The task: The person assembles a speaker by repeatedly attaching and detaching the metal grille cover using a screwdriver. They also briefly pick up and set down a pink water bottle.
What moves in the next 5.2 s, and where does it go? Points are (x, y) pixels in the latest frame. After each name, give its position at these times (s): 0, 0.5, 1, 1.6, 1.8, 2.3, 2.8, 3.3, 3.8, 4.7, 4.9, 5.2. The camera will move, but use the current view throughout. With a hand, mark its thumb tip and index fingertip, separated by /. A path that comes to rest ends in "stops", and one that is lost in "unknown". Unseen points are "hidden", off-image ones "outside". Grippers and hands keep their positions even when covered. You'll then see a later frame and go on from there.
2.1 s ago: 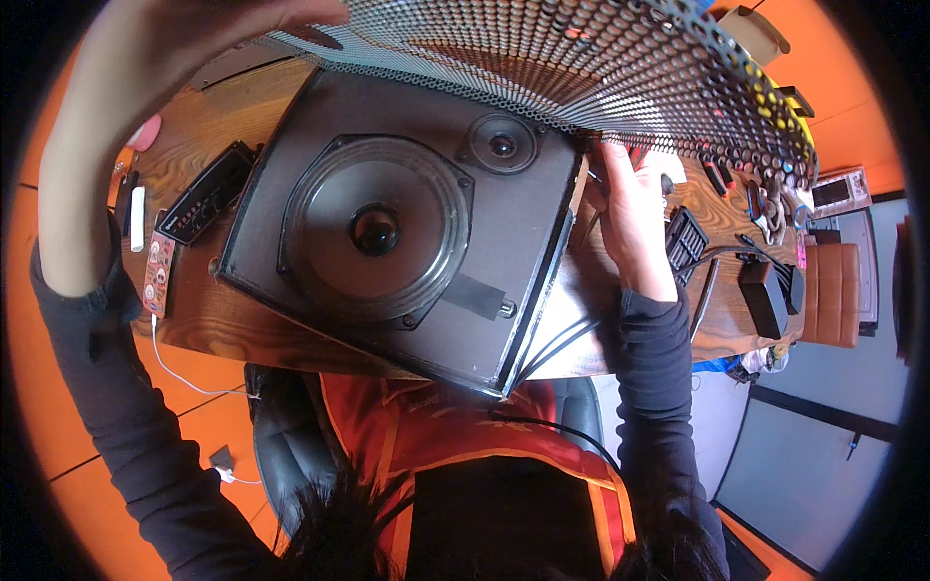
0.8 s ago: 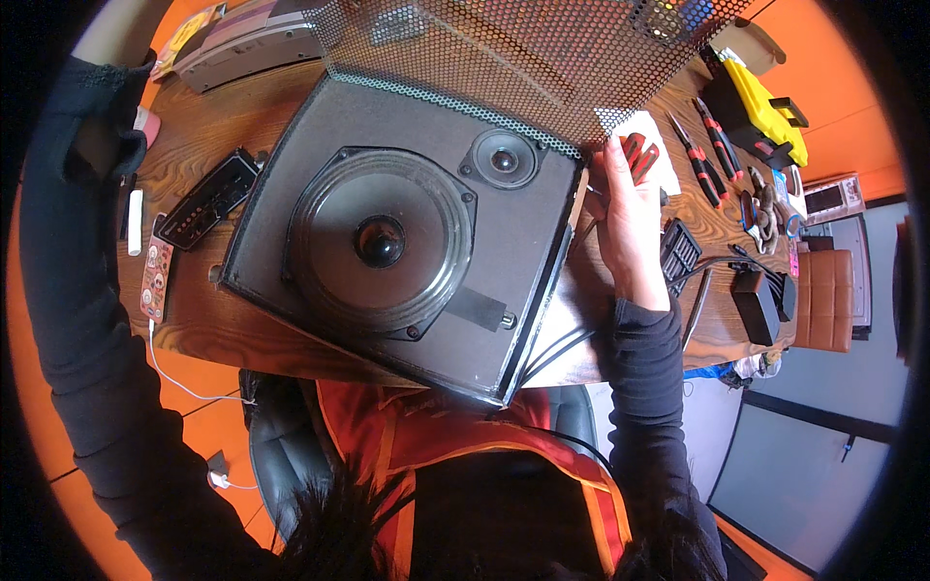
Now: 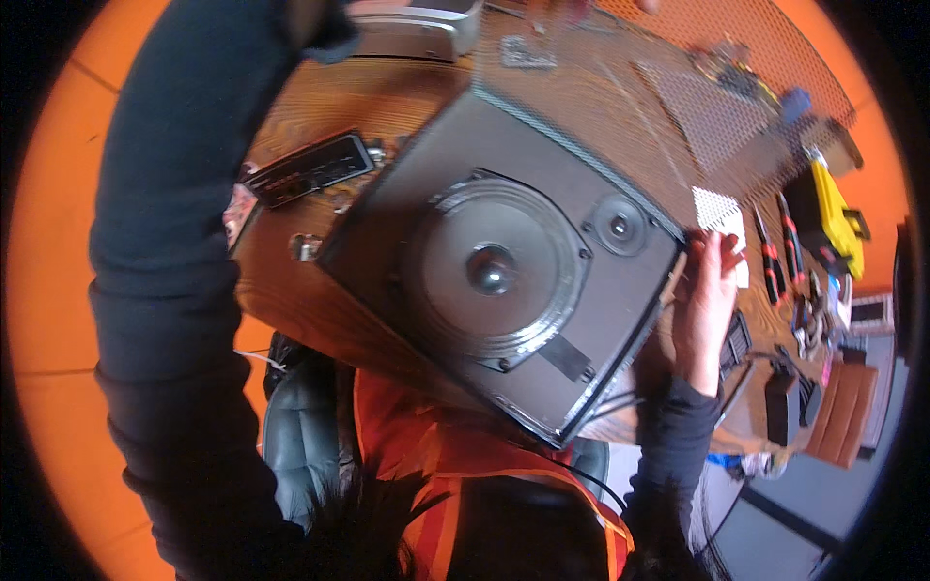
perforated metal speaker grille: (676, 102) (671, 99) (672, 99) (490, 26) (500, 34) (597, 88) (580, 91) (596, 113) (621, 133) (623, 140) stops
red-handled screwdriver: (731, 253) (726, 257) (726, 254) (772, 295) (789, 296) (729, 212) (677, 234) (677, 234) hidden hidden hidden hidden
orange-handled screwdriver: hidden hidden hidden (698, 304) (698, 304) (698, 304) (739, 300) (791, 293) (826, 368) (756, 302) (757, 292) (744, 284)
left hand: (653, 9)/outside (638, 16)/outside (602, 21)/outside outside outside (517, 25)/(541, 33) (516, 37)/(525, 41) (537, 45)/(542, 42) (552, 43)/(567, 42) (556, 45)/(570, 43) stops
right hand: (715, 232)/(702, 227) (713, 234)/(708, 240) (707, 236)/(702, 239) (818, 262)/(782, 248) (824, 245)/(801, 245) (728, 215)/(731, 202) (693, 279)/(697, 265) (787, 304)/(803, 263) (811, 416)/(847, 314) (777, 273)/(876, 298) (774, 264)/(870, 278) (774, 247)/(868, 248)

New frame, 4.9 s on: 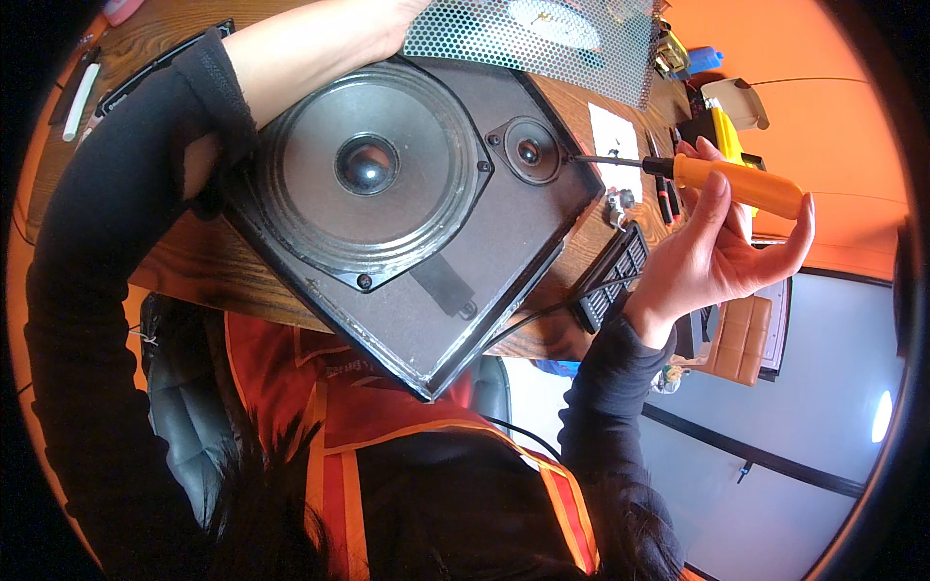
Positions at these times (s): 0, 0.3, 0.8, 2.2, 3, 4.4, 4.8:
orange-handled screwdriver: (709, 177) (702, 163) (703, 147) (693, 140) (690, 133) (701, 141) (701, 147)
right hand: (702, 167)/(805, 195) (707, 149)/(806, 167) (754, 139)/(796, 123) (697, 122)/(681, 102) (715, 101)/(691, 75) (727, 113)/(716, 105) (732, 125)/(719, 113)

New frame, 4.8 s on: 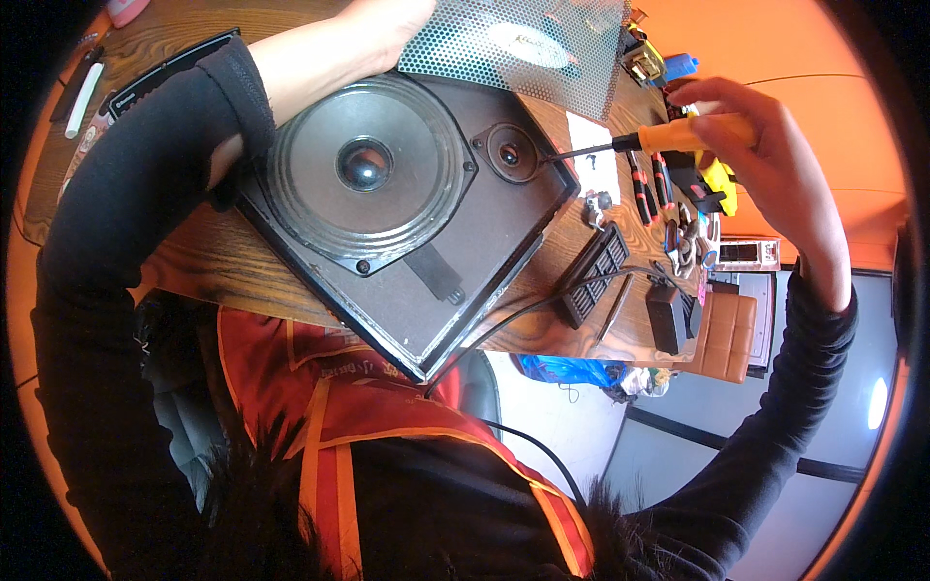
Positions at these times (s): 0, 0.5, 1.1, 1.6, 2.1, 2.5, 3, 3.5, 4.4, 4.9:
perforated metal speaker grille: (516, 46) (517, 47) (518, 48) (519, 48) (519, 49) (521, 49) (519, 52) (522, 53) (523, 6) outside
orange-handled screwdriver: (661, 138) (659, 139) (659, 114) (630, 141) (581, 143) (578, 171) (564, 179) (684, 170) (635, 179) hidden
right hand: (695, 120)/(683, 111) (695, 122)/(693, 127) (686, 112)/(686, 85) (597, 149)/(610, 144) (552, 160)/(565, 151) (565, 171)/(557, 157) (575, 176)/(550, 155) (569, 174)/(567, 166) (539, 187)/(544, 174) (563, 150)/(571, 152)

